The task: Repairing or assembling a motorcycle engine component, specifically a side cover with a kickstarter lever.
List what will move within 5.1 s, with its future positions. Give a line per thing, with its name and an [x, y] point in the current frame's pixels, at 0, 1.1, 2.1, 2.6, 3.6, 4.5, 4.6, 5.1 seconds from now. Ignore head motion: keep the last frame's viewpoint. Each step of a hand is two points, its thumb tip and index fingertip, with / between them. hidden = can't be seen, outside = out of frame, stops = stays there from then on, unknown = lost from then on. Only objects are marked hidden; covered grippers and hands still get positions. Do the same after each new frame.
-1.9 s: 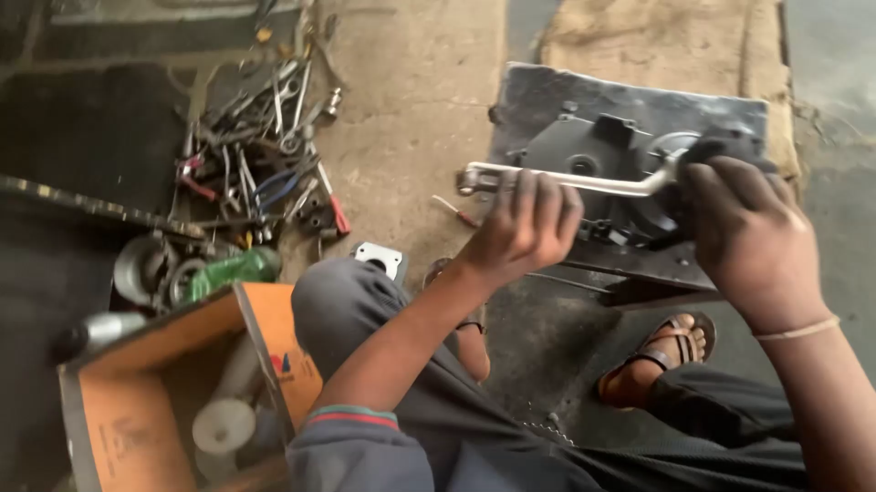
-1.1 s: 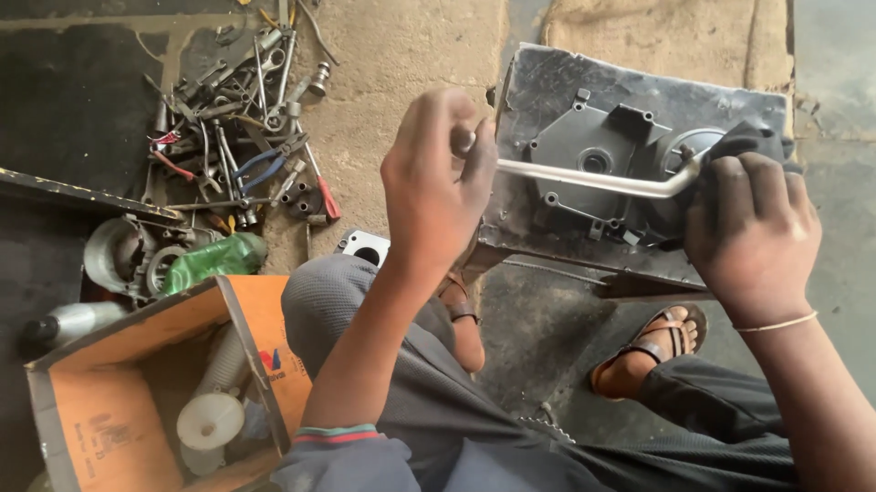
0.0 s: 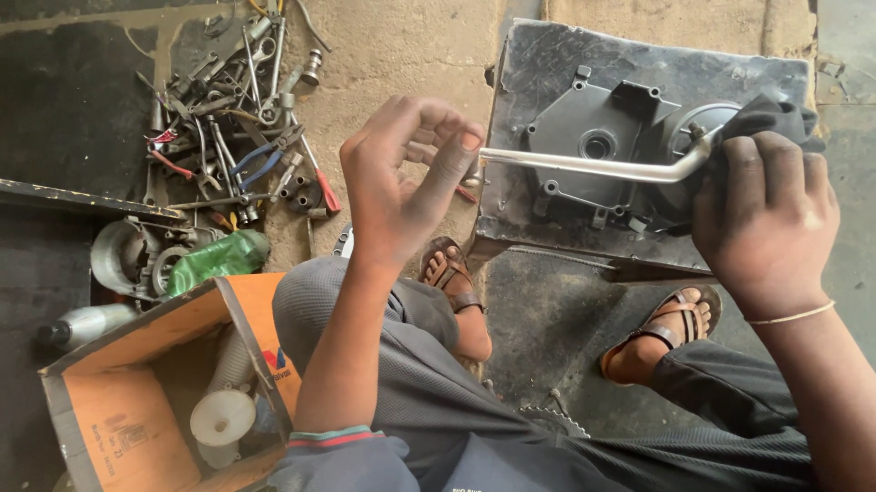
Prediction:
silver kickstarter lever: [589, 165] [589, 169] [589, 170] [588, 155] [577, 151] [584, 151] [601, 157] [598, 155]
left hand: [476, 131]/[464, 129] [554, 223]/[548, 186] [547, 232]/[515, 177] [441, 157]/[469, 124] [430, 126]/[432, 92] [478, 133]/[452, 70] [513, 161]/[510, 106] [568, 335]/[570, 324]

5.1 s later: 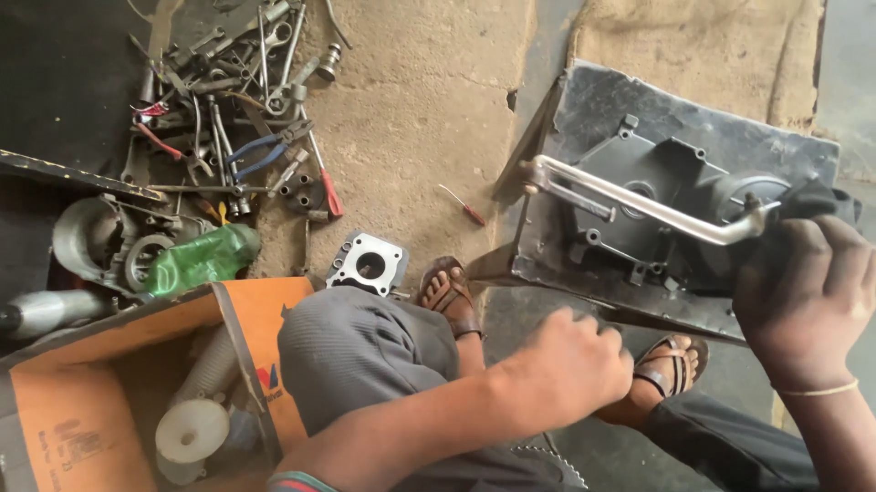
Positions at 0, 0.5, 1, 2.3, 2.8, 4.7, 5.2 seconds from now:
silver kickstarter lever: [643, 205] [655, 219] [725, 245] [630, 225] [654, 220] [677, 221] [703, 214]
black cloth rag: [813, 210] [804, 221] [788, 218] [795, 220] [773, 228] hidden hidden
left hand: [600, 380]/[603, 370] [623, 252]/[623, 232] [461, 150]/[454, 66] [499, 155]/[500, 152] [539, 191]/[529, 152] [555, 183]/[511, 115] [591, 190]/[541, 141]
right hand: [773, 250]/[784, 244] [778, 261]/[781, 252] [733, 254]/[778, 246] [763, 265]/[774, 248] [743, 276]/[762, 250] unknown

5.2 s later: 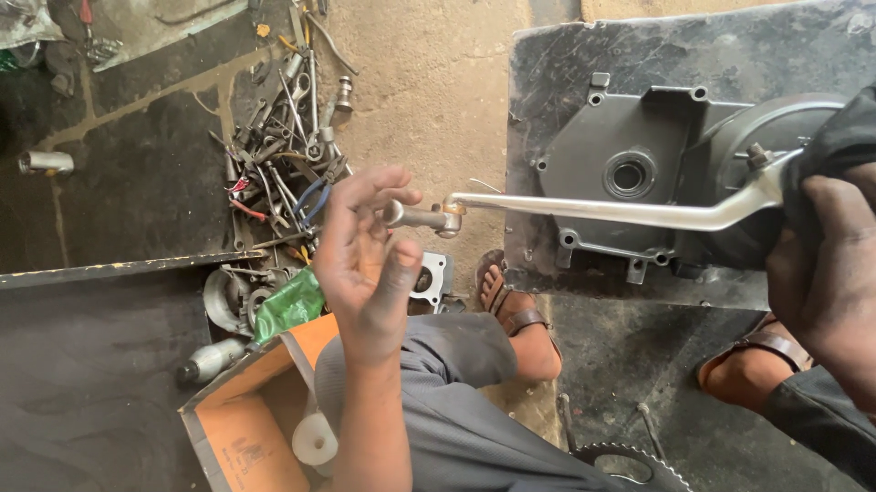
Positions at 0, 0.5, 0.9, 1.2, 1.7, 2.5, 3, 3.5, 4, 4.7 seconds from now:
left hand: [409, 249]/[391, 182] [388, 284]/[392, 195] [418, 300]/[404, 200] [452, 315]/[444, 213] [514, 242]/[480, 205] [397, 225]/[353, 192] [380, 302]/[427, 215] [525, 286]/[494, 239] [320, 267]/[271, 181] [490, 296]/[460, 201]

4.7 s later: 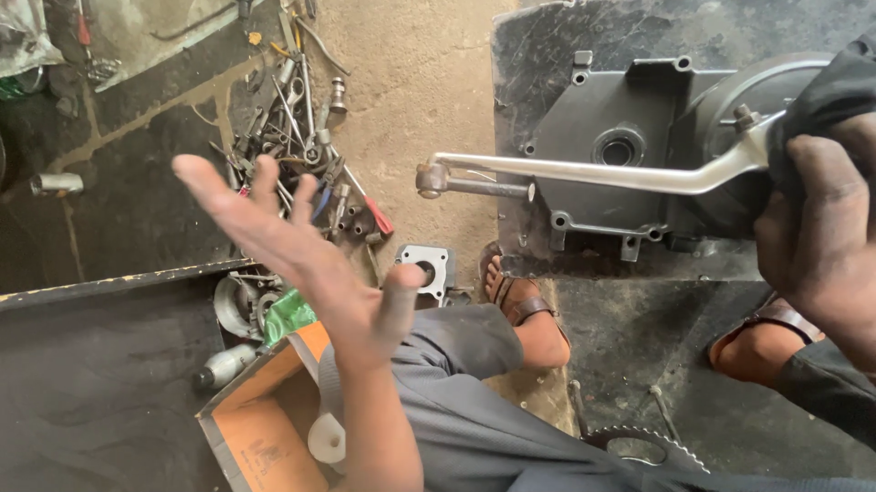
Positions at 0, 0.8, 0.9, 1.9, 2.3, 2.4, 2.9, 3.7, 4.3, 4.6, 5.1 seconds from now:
black cloth rag: [824, 104] [825, 101] [824, 99] [864, 85] [860, 86] [856, 87] [860, 91] [865, 79] [860, 86] stops
left hand: [477, 278]/[447, 188] [460, 235]/[331, 156] [475, 234]/[365, 153] [536, 186]/[515, 142] [530, 187]/[520, 153] [531, 192]/[522, 152] [540, 200]/[529, 149] [512, 172]/[499, 169] [355, 167]/[401, 163] [390, 164]/[409, 130] [319, 220]/[341, 128]
right hand: [794, 182]/[799, 138] [792, 181]/[802, 133] [792, 183]/[804, 134] [800, 178]/[820, 129] [794, 179]/[803, 129] [796, 180]/[803, 133] [794, 186]/[806, 136] [795, 176]/[809, 138] [792, 184]/[804, 145] stops

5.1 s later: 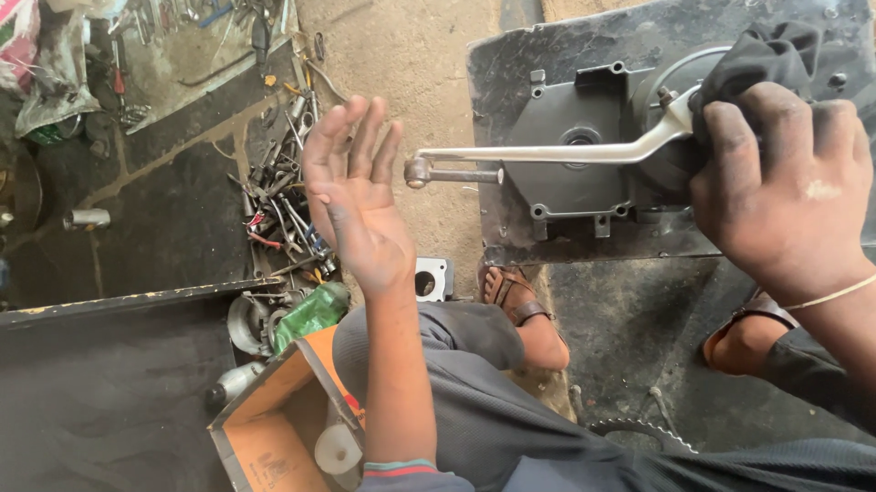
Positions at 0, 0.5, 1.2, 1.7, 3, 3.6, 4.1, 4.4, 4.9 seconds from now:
silver kickstarter lever: [554, 153] [563, 147] [562, 146] [561, 148] [518, 145] [523, 134] [539, 146] [553, 153] [583, 207]
black cloth rag: [760, 66] [763, 57] [765, 54] [762, 57] [735, 34] [778, 92] [765, 162] [797, 165] [772, 175]
left hand: [323, 191]/[340, 123] [378, 180]/[334, 121] [402, 171]/[356, 151] [404, 176]/[352, 159] [643, 153]/[612, 141] [635, 149]/[605, 142] [538, 170]/[503, 162] [551, 176]/[520, 171] [568, 231]/[545, 233]
right hand: [724, 153]/[727, 119] [733, 145]/[735, 113] [733, 149]/[737, 107] [739, 155]/[735, 108] [690, 88]/[662, 31] [622, 222]/[694, 113] [613, 253]/[643, 176] [617, 250]/[640, 177] [637, 247]/[637, 199]

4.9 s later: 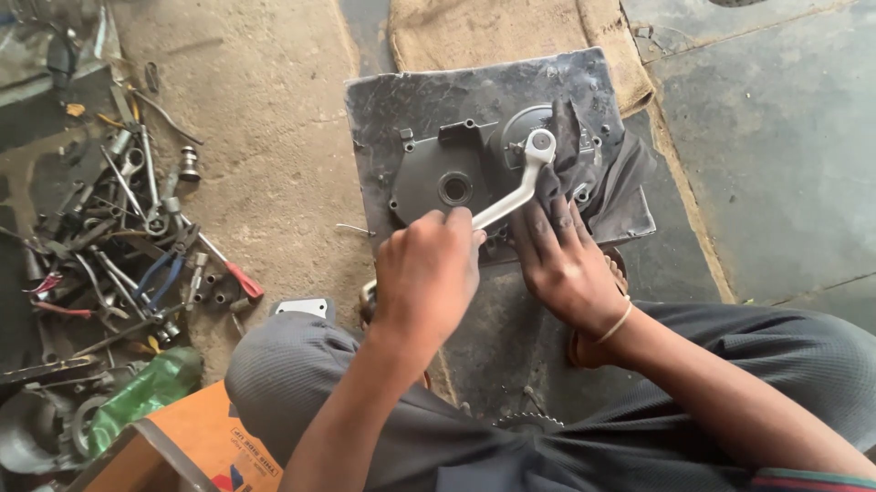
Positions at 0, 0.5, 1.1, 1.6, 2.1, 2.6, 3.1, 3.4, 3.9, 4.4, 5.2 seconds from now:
silver kickstarter lever: [476, 221] [477, 220] [477, 220] [477, 220] [477, 220] [451, 166] [469, 216] [477, 217] [504, 228] [543, 244] [546, 245]
dark grey engine side cover: [493, 175] [493, 175] [493, 175] [493, 175] [493, 175] [493, 175] [507, 166] [508, 161] [515, 168] [515, 172] [521, 172]
black cloth rag: [605, 184] [563, 218] [584, 239] [589, 235] [618, 207] [581, 243] [645, 202] [638, 201] [631, 213] [616, 206] [620, 206]
left hand: [482, 231]/[462, 236] [499, 251]/[473, 262] [535, 257]/[532, 227] [536, 240]/[533, 228] [518, 205]/[521, 193] [508, 178]/[500, 157] [505, 191]/[505, 176] [509, 196]/[506, 177] [520, 216]/[513, 198] [541, 176]/[525, 166] [550, 170]/[506, 132]
right hand: [526, 246]/[523, 207] [528, 311]/[512, 289] [562, 371]/[543, 349] [547, 377]/[525, 355] [538, 397]/[516, 370] [521, 394]/[508, 372] [531, 205]/[514, 148] [520, 257]/[512, 221] [459, 337]/[432, 263] [503, 348]/[481, 295] [496, 342]/[477, 304]

